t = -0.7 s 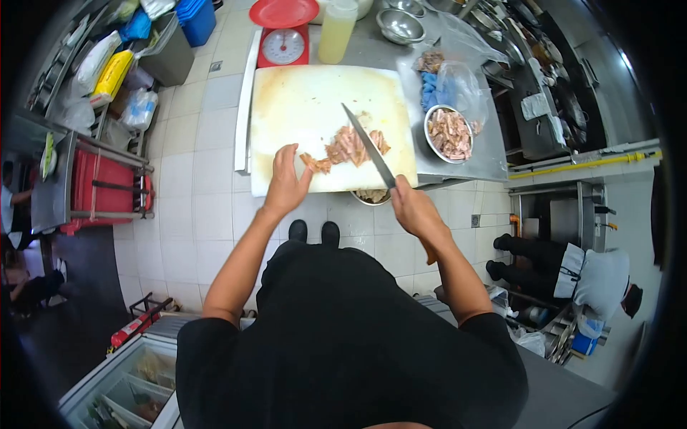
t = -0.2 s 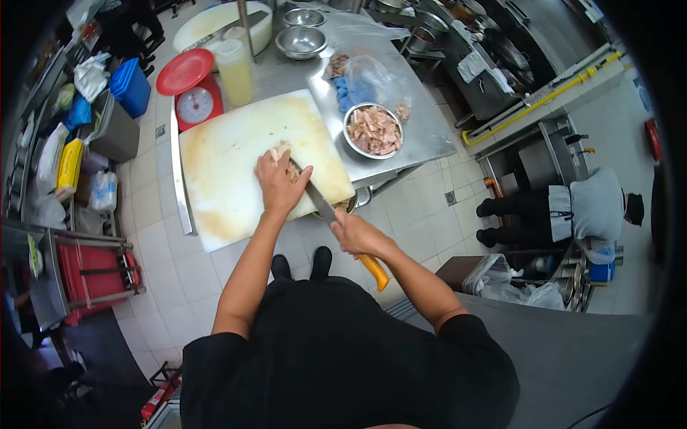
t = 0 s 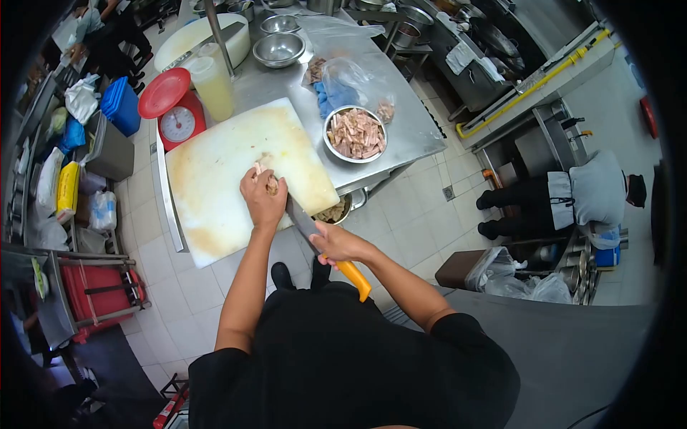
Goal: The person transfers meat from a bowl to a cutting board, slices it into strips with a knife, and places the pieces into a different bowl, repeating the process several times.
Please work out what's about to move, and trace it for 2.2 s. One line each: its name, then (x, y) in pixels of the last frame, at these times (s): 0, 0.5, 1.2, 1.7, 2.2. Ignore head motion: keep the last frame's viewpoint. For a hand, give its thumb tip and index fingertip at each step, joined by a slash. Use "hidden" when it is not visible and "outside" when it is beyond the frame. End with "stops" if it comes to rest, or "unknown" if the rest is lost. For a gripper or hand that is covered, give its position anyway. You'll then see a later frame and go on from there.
large knife with yellow-orange handle: (315, 235) (320, 231) (425, 213) (416, 205) (383, 200)
handful of sliced meat strips: (267, 180) (270, 174) (361, 127) hidden hidden
left hand: (280, 182)/(271, 173) (276, 172)/(269, 164) (367, 123)/(363, 111) (360, 123)/(337, 96) (268, 114)/(265, 104)
right hand: (312, 236)/(318, 240) (314, 234)/(316, 237) (425, 218)/(418, 221) (416, 205)/(412, 209) (384, 204)/(376, 207)

